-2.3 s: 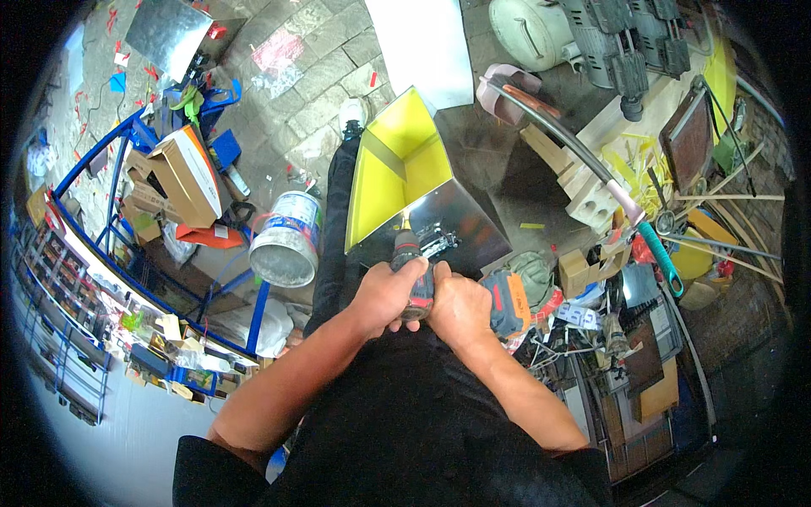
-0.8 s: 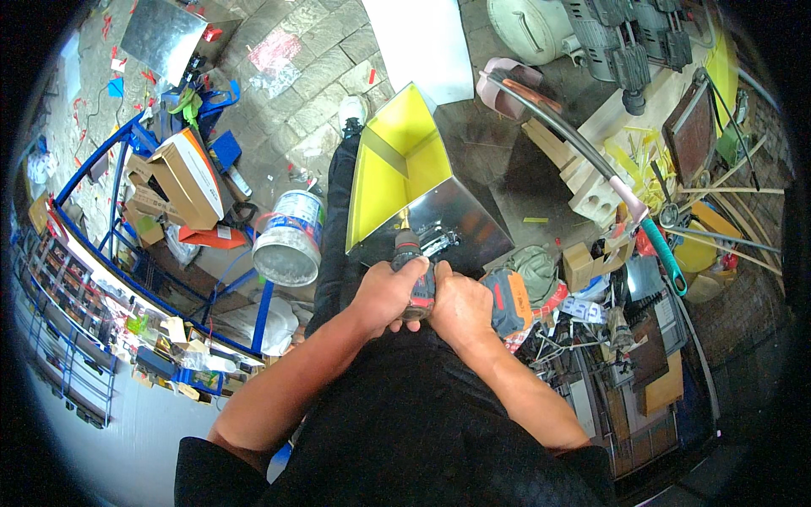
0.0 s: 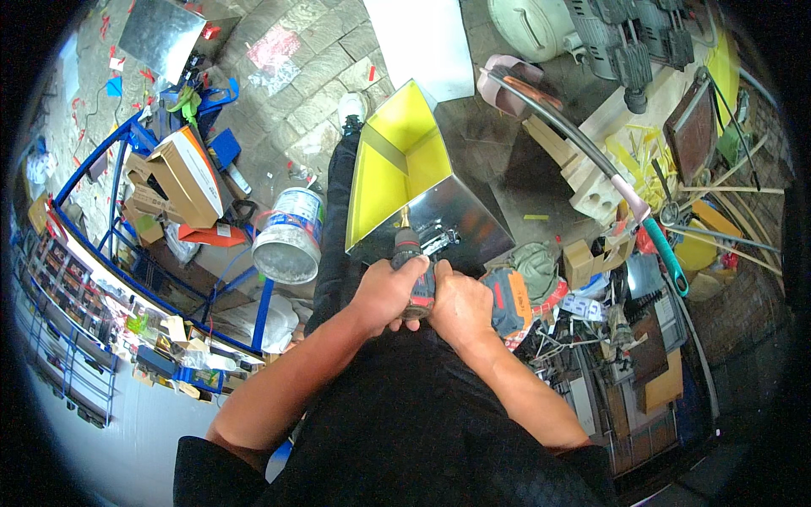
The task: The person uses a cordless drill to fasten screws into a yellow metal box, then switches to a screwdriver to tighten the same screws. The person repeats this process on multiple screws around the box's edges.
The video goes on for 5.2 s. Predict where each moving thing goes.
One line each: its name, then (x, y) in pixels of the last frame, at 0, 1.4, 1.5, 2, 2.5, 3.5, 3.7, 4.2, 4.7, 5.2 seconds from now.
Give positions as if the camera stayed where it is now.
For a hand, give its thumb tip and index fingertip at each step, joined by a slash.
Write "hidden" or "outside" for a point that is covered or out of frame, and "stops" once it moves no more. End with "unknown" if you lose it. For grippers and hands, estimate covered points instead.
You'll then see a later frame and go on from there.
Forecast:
red and gray cordless drill: (422, 286) (421, 289) (421, 289) (421, 290) (428, 285) (434, 284) (440, 286) (442, 288) (431, 288) (433, 287)
left hand: (425, 258)/(423, 292) (424, 260)/(422, 293) (423, 261)/(421, 294) (422, 257)/(422, 293) (427, 254)/(427, 291) (434, 249)/(430, 291) (438, 252)/(432, 292) (441, 251)/(429, 292) (434, 253)/(427, 294) (433, 252)/(426, 292)

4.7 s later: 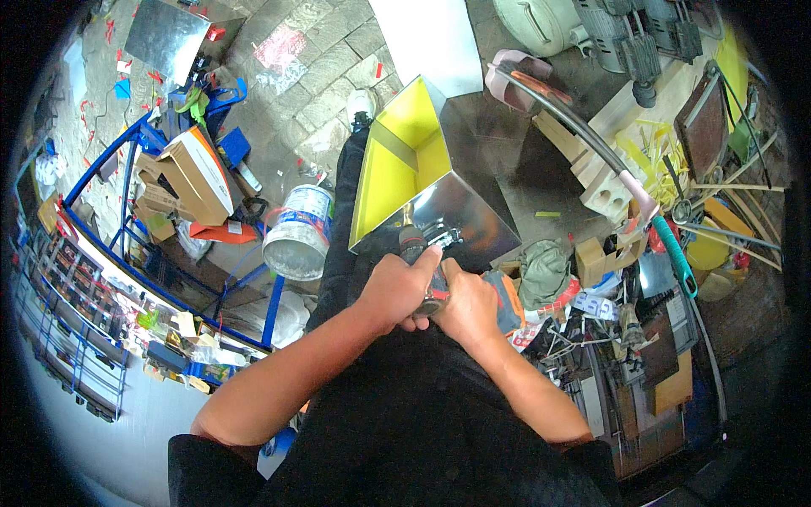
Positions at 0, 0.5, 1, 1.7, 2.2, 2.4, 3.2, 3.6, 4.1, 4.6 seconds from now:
red and gray cordless drill: (436, 285) (438, 284) (442, 285) (445, 287) (443, 286) (441, 287) (419, 275) (422, 272) (449, 275) (449, 286)
left hand: (438, 250)/(431, 292) (437, 249)/(431, 289) (440, 248)/(433, 289) (443, 247)/(430, 292) (442, 248)/(427, 292) (442, 249)/(427, 292) (408, 237)/(427, 279) (407, 234)/(430, 277) (441, 234)/(441, 281) (440, 248)/(430, 284)
right hand: (428, 294)/(447, 280) (426, 294)/(445, 279) (428, 294)/(447, 278) (423, 293)/(444, 280) (421, 293)/(441, 279) (426, 293)/(440, 277) (443, 277)/(456, 271) (452, 270)/(462, 267) (446, 287)/(464, 271) (433, 297)/(456, 276)

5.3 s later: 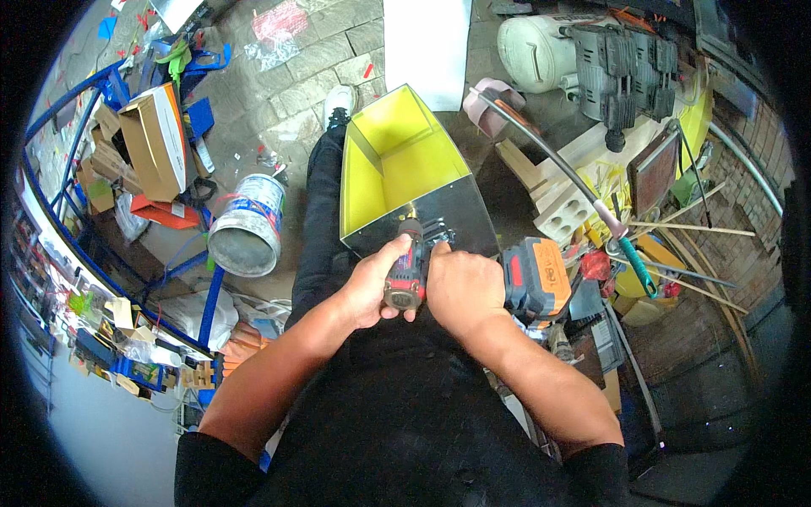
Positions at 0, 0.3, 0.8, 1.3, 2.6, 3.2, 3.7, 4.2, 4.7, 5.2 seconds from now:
red and gray cordless drill: (408, 274) (409, 268) (443, 272) (446, 273) (439, 268) (440, 274) stops
left hand: (403, 235)/(420, 267) (403, 228)/(423, 259) (443, 231)/(441, 276) (445, 229)/(441, 275) (433, 228)/(438, 272) (435, 232)/(435, 276) (437, 236)/(437, 279) stops
right hand: (442, 270)/(448, 268) (443, 262)/(450, 259) (438, 283)/(457, 272) (433, 286)/(454, 273) (444, 272)/(459, 265) (439, 280)/(455, 270) stops

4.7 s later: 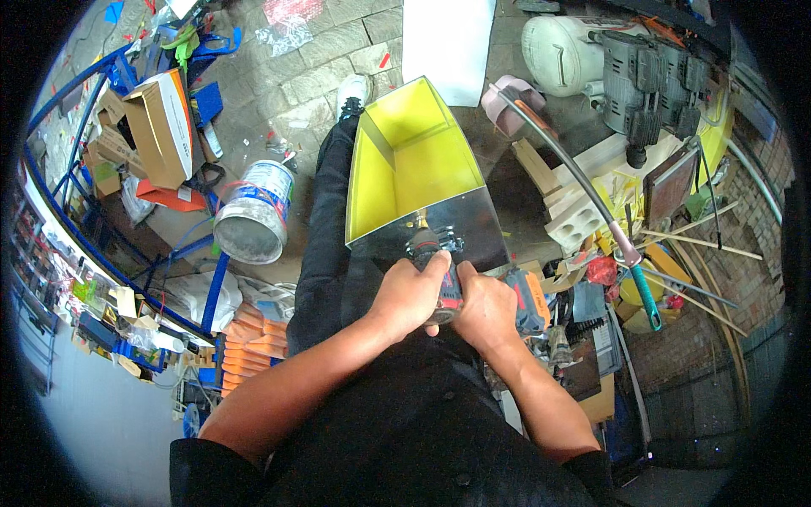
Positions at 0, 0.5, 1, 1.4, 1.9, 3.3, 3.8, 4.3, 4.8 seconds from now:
red and gray cordless drill: (450, 289) (450, 288) (452, 290) (450, 293) (451, 292) (453, 290) (452, 292) (446, 310) (432, 300)
left hand: (445, 252)/(443, 296) (447, 252)/(442, 298) (448, 251)/(445, 295) (447, 258)/(441, 299) (446, 254)/(442, 297) (450, 254)/(445, 297) (448, 254)/(445, 298) (449, 280)/(431, 319) (432, 271)/(423, 303)
right hand: (450, 297)/(465, 283) (447, 297)/(466, 284) (447, 299)/(467, 284) (447, 304)/(465, 289) (449, 300)/(466, 287) (447, 300)/(466, 286) (453, 299)/(467, 286) (449, 317)/(461, 304) (431, 308)/(449, 296)

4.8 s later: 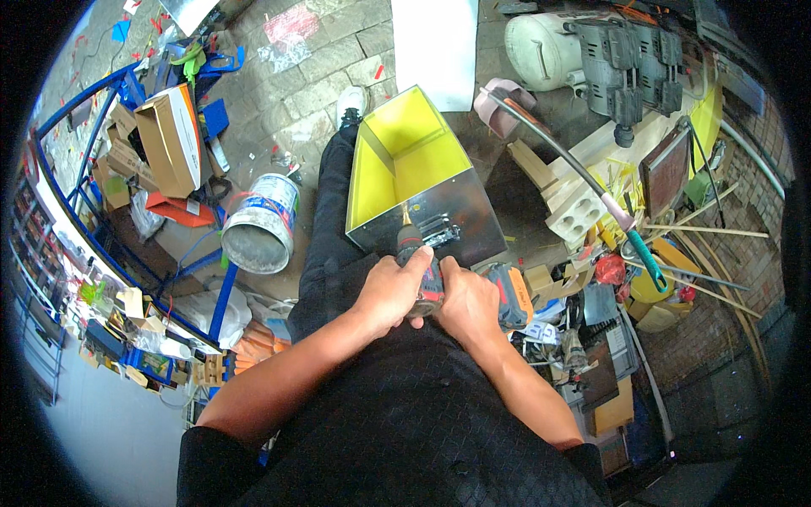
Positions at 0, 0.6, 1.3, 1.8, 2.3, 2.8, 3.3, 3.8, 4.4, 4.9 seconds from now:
right hand: (431, 291)/(448, 278) (435, 280)/(449, 272) (439, 275)/(451, 267) (435, 275)/(450, 267) (430, 281)/(450, 268) (435, 278)/(450, 268) (435, 278)/(449, 268) (425, 287)/(449, 268) (432, 279)/(447, 269) (432, 280)/(448, 268)

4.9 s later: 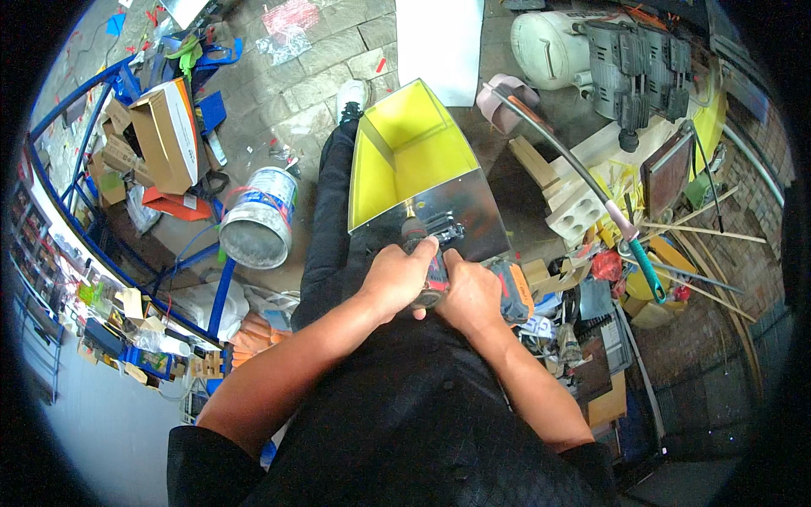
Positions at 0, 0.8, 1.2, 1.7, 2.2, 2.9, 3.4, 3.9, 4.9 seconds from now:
red and gray cordless drill: (436, 271) (436, 271) (436, 270) (437, 271) (438, 271) (437, 274) (435, 276) (478, 275) (542, 290)
left hand: (433, 238)/(430, 279) (432, 238)/(431, 280) (434, 236)/(431, 279) (435, 235)/(432, 278) (434, 235)/(431, 279) (434, 240)/(432, 281) (432, 244)/(436, 280) (416, 260)/(416, 270) (306, 263)/(307, 261)
right hand: (435, 283)/(451, 271) (436, 285)/(450, 272) (429, 289)/(450, 272) (430, 288)/(451, 271) (438, 282)/(452, 271) (435, 284)/(454, 271) (441, 283)/(453, 268) (474, 294)/(487, 274) (530, 307)/(534, 294)

